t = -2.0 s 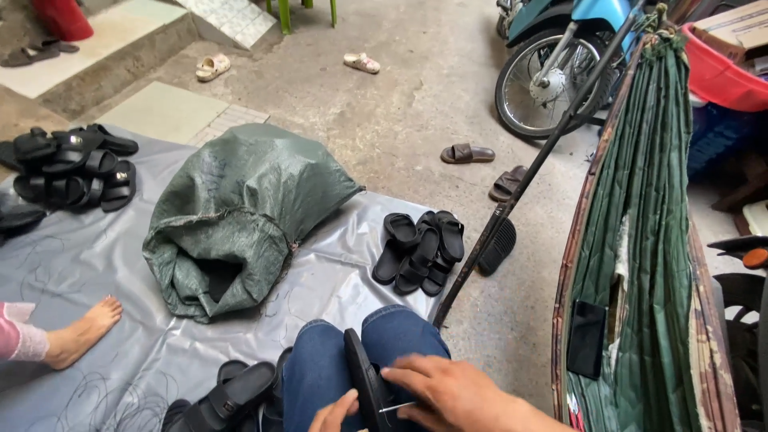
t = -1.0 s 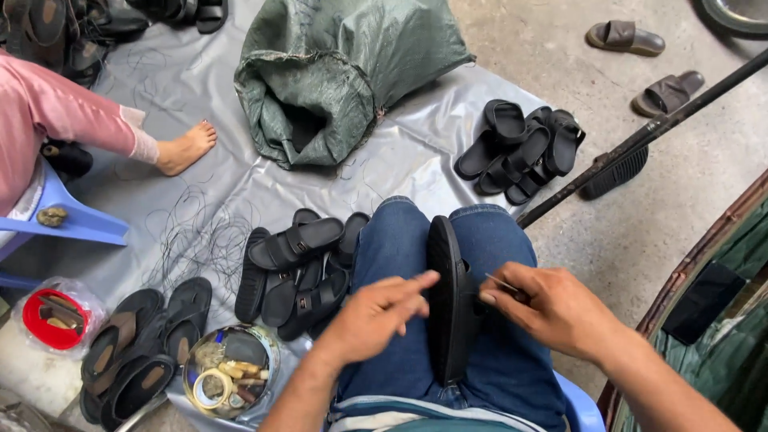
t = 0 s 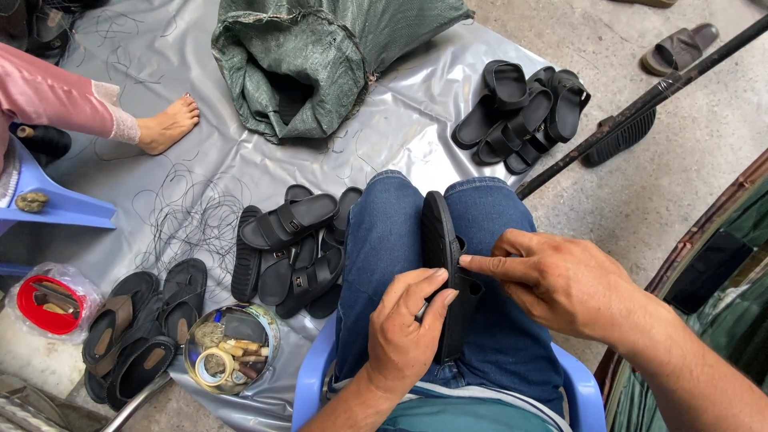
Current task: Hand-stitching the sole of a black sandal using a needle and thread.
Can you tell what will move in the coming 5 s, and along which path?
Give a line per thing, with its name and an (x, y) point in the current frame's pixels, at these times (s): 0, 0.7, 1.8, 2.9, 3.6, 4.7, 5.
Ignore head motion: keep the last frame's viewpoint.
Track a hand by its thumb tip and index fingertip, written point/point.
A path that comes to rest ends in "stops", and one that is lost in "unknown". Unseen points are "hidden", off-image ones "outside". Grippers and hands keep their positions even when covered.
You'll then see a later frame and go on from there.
black sandal: (445, 276) (446, 260) (454, 278) (450, 275) (452, 278) (447, 276) (448, 271)
stitching awl needle: (463, 263) (468, 259) hidden (475, 284) (481, 265) (463, 257) (462, 255)
left hand: (450, 291)/(443, 274) (454, 287)/(454, 271) (478, 287)/(477, 252) (456, 300)/(460, 293) (425, 310)/(438, 314) (420, 273)/(407, 255) (454, 288)/(441, 267)
right hand: (503, 282)/(460, 260) (482, 270)/(474, 258) (550, 289)/(498, 250) (472, 293)/(477, 277) (478, 274)/(473, 263) (503, 269)/(458, 256) (507, 267)/(459, 254)

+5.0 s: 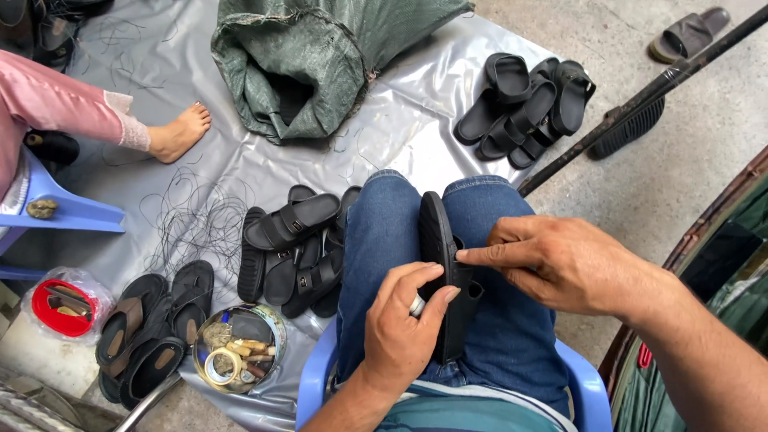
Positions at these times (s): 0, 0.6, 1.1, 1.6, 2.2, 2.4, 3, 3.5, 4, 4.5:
black sandal: (445, 274) (446, 266) (441, 253) (435, 262) (448, 275) (454, 279) (446, 273) (451, 280) (446, 279) (446, 275)
stitching awl needle: (460, 258) (462, 255) (465, 253) (468, 256) (471, 266) (472, 269) (475, 277) (494, 257) (478, 267) (492, 250)
left hand: (452, 291)/(438, 270) (454, 289)/(446, 273) (457, 284)/(450, 268) (444, 290)/(455, 279) (463, 287)/(461, 245) (475, 273)/(477, 252) (450, 291)/(455, 284) (421, 291)/(428, 273) (448, 302)/(435, 258) (359, 256)/(373, 262)
right hand: (505, 269)/(456, 256) (498, 287)/(468, 257) (482, 264)/(472, 253) (494, 272)/(472, 257) (561, 269)/(511, 227) (545, 282)/(500, 230) (476, 296)/(480, 293) (485, 269)/(482, 260) (471, 261)/(471, 255) (491, 278)/(475, 241)

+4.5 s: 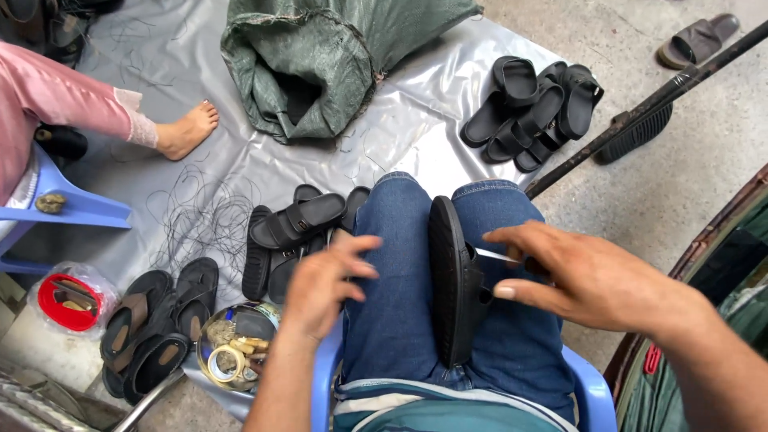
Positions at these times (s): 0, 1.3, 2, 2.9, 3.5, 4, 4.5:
black sandal: (455, 281) (449, 258) (453, 268) (461, 276) (456, 271) (457, 270) (458, 280)
stitching awl needle: (502, 257) hidden (473, 255) (486, 261) (494, 265) (520, 177) (519, 196)
left hand: (367, 260)/(380, 265) (460, 287)/(452, 271) (422, 297)/(427, 297) (487, 275)/(486, 247) (461, 303)/(462, 296) (421, 338)/(442, 350) (443, 296)/(439, 248)
right hand: (501, 285)/(484, 248) (503, 270)/(468, 254) (500, 268)/(480, 251) (559, 274)/(506, 230) (484, 287)/(489, 293) (493, 205)/(499, 214) (488, 218)/(484, 224)

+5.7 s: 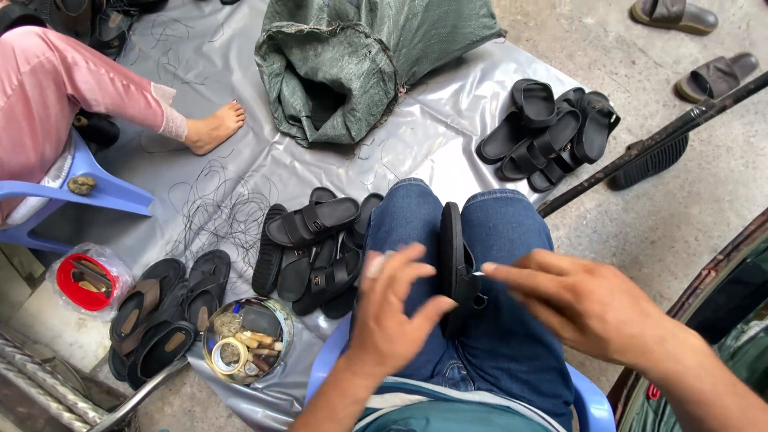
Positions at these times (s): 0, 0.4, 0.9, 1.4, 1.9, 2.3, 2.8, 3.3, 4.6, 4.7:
stitching awl needle: (482, 274) (466, 267) (470, 265) (474, 263) (472, 266) (493, 276) (523, 289) (542, 250) (474, 263) (473, 263)
left hand: (444, 297)/(425, 270) (455, 293)/(444, 275) (461, 292)/(458, 275) (442, 292)/(447, 277) (436, 276)/(428, 249) (466, 292)/(472, 246) (461, 281)/(464, 278) (436, 307)/(447, 309) (465, 290)/(451, 268) (466, 289)/(453, 271)
right hand: (525, 299)/(487, 267) (511, 290)/(464, 264) (505, 285)/(478, 263) (491, 273)/(482, 259) (495, 285)/(475, 263) (561, 292)/(514, 248) (497, 284)/(501, 294) (505, 266)/(504, 271) (518, 275)/(472, 256) (519, 275)/(472, 255)

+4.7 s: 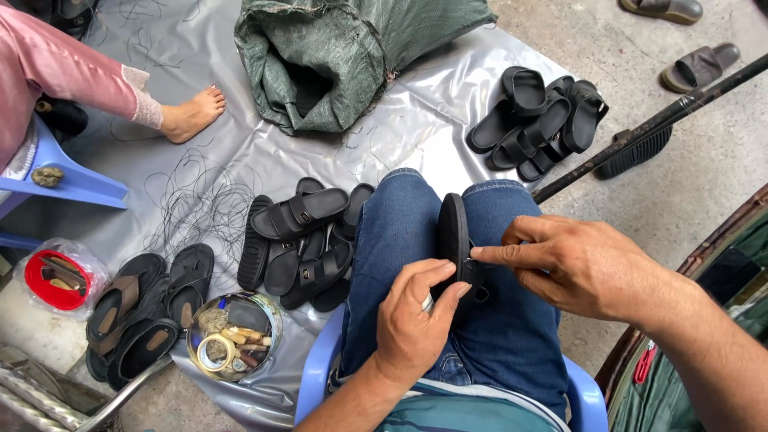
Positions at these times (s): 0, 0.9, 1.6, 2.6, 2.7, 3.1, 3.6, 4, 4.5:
left hand: (464, 285)/(451, 266) (465, 277)/(459, 261) (474, 290)/(462, 269) (423, 294)/(428, 293) (436, 281)/(442, 278) (445, 286)/(476, 237) (455, 277)/(438, 260) (440, 268)/(422, 255) (433, 265)/(422, 251)
right hand: (519, 269)/(471, 249) (490, 254)/(482, 246) (520, 276)/(478, 250) (509, 268)/(483, 251) (507, 270)/(479, 250) (509, 273)/(480, 250) (492, 269)/(475, 252) stops

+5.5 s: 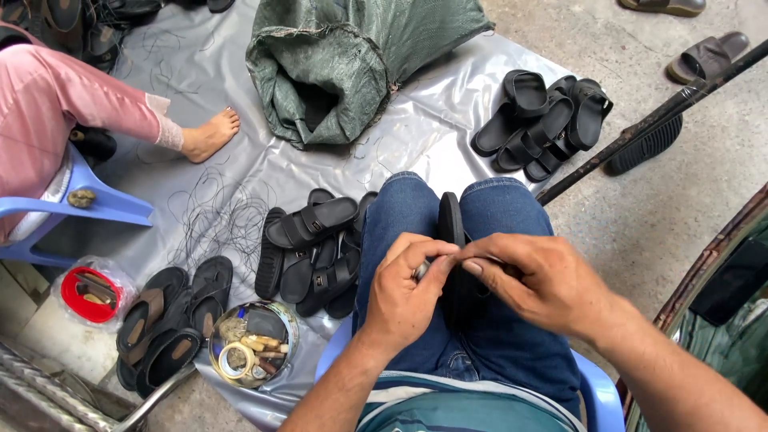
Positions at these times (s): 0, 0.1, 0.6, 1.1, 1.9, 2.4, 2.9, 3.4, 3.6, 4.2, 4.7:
stitching awl needle: (502, 266) (495, 274) (523, 255) (509, 195) (489, 243) (473, 258) stops
left hand: (452, 257)/(457, 248) (452, 267)/(455, 259) (447, 282)/(445, 253) (442, 307)/(441, 256) (378, 248)/(373, 227) (457, 282)/(454, 237) (460, 280)/(458, 237) (463, 281)/(459, 237) (466, 279)/(461, 234) (446, 284)/(450, 274) (437, 272)/(462, 235)
right hand: (467, 271)/(453, 261) (471, 276)/(471, 278) (487, 269)/(485, 276) (486, 210)/(488, 218) (530, 264)/(494, 232) (520, 276)/(475, 256) (515, 278)/(478, 251) (512, 269)/(478, 254) (492, 263)/(481, 251) (493, 271)/(477, 251) (512, 285)/(479, 253)

